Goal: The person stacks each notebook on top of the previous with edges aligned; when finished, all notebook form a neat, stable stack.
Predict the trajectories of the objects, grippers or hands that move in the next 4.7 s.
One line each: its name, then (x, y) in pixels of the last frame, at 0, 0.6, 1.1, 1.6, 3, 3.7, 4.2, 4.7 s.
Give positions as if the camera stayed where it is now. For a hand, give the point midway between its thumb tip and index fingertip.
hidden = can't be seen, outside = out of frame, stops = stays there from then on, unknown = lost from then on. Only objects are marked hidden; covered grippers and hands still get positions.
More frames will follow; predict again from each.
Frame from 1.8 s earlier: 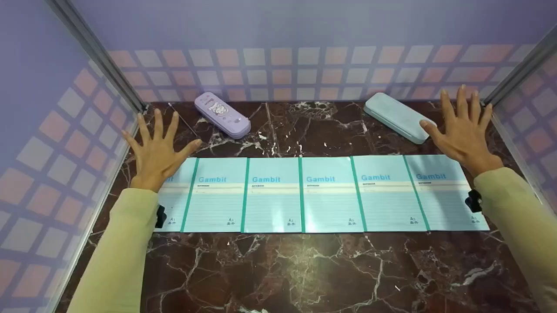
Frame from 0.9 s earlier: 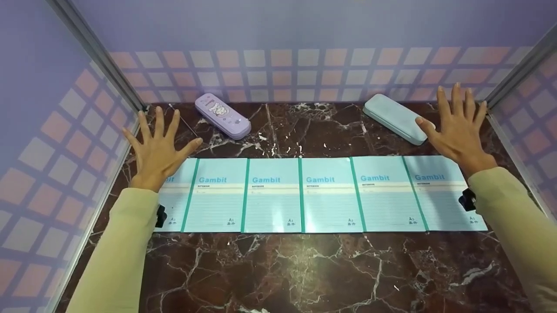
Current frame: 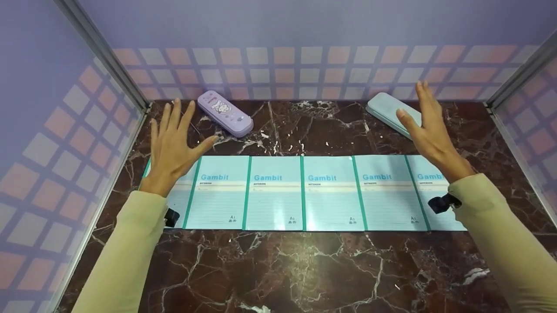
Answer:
left hand: (201, 117) (215, 126) (231, 138) (243, 152) (254, 180) (254, 186) (253, 191) (253, 193)
right hand: (405, 94) (359, 106) (327, 125) (306, 146) (292, 179) (292, 184) (293, 187) (293, 188)

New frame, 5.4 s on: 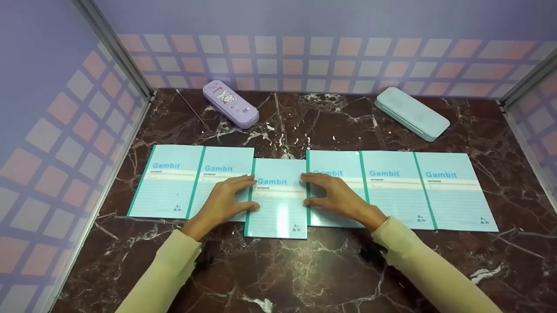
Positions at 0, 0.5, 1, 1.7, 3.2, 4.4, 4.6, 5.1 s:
light blue Gambit notebook: (278, 198) (277, 198) (278, 198) (279, 198) (279, 186) (305, 161) (312, 161) (333, 167)
left hand: (256, 191) (247, 208) (245, 220) (248, 223) (246, 197) (274, 188) (281, 189) (302, 192)
right hand: (300, 187) (302, 206) (299, 212) (299, 214) (301, 199) (330, 179) (339, 180) (357, 187)

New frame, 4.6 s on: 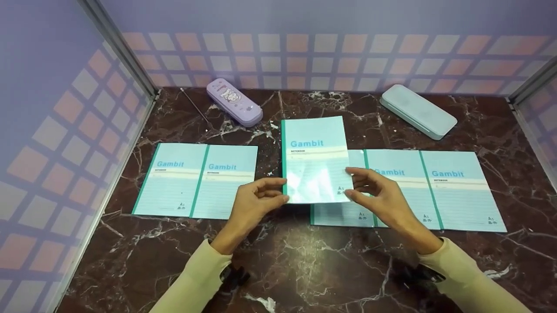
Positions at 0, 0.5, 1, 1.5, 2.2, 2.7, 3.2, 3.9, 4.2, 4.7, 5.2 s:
light blue Gambit notebook: (316, 160) (337, 166) (343, 177) (342, 184) (341, 185) (341, 185) (341, 186) (326, 187) (324, 186) (323, 182) (319, 171)
left hand: (285, 188) (305, 191) (314, 199) (314, 205) (313, 206) (314, 206) (312, 201) (296, 204) (295, 209) (292, 205) (290, 192)
right hand: (343, 179) (361, 186) (366, 195) (364, 202) (364, 203) (363, 202) (363, 202) (345, 208) (346, 212) (346, 206) (342, 194)

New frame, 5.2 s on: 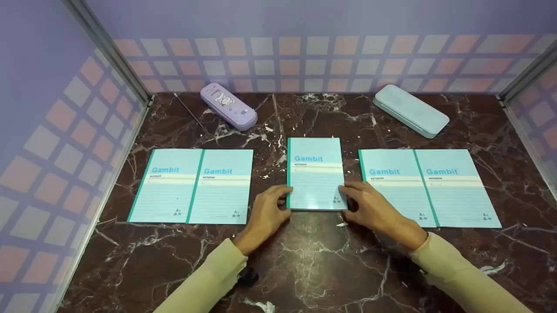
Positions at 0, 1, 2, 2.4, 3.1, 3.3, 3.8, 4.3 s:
left hand: (287, 195) (293, 183) (360, 191) (367, 196) (371, 197) (370, 196) (372, 199) (371, 192)
right hand: (339, 195) (348, 183) (409, 190) (415, 199) (415, 203) (414, 204) (413, 203) (420, 189)

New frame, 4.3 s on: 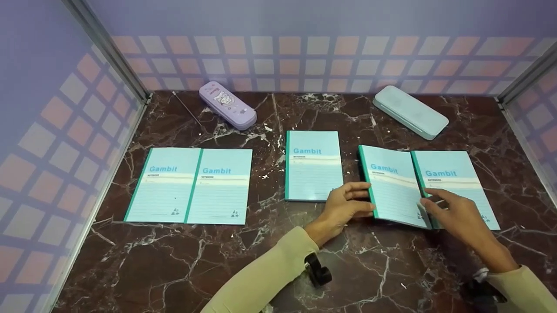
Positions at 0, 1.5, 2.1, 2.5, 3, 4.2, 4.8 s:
light blue Gambit notebook: (394, 186) (351, 158) (326, 157) (318, 159) (315, 163) stops
left hand: (370, 193) (321, 175) (295, 173) (289, 175) (287, 177) (287, 182) (285, 187)
right hand: (420, 191) (378, 175) (349, 173) (340, 175) (337, 179) (335, 184) (339, 188)

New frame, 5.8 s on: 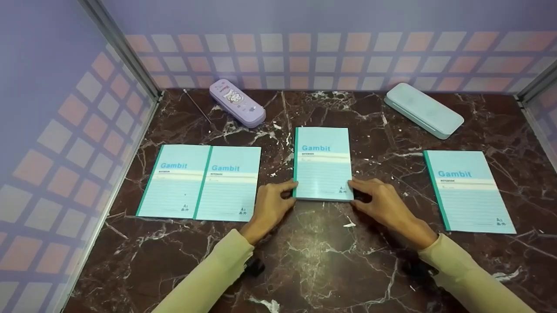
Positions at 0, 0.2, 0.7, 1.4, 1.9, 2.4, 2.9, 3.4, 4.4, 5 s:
left hand: (293, 186) (293, 186) (293, 188) (271, 178) (240, 175) (215, 179) (205, 186) stops
right hand: (347, 187) (347, 187) (344, 186) (323, 174) (291, 182) (268, 191) (255, 196) (256, 197) (263, 197) (266, 195)

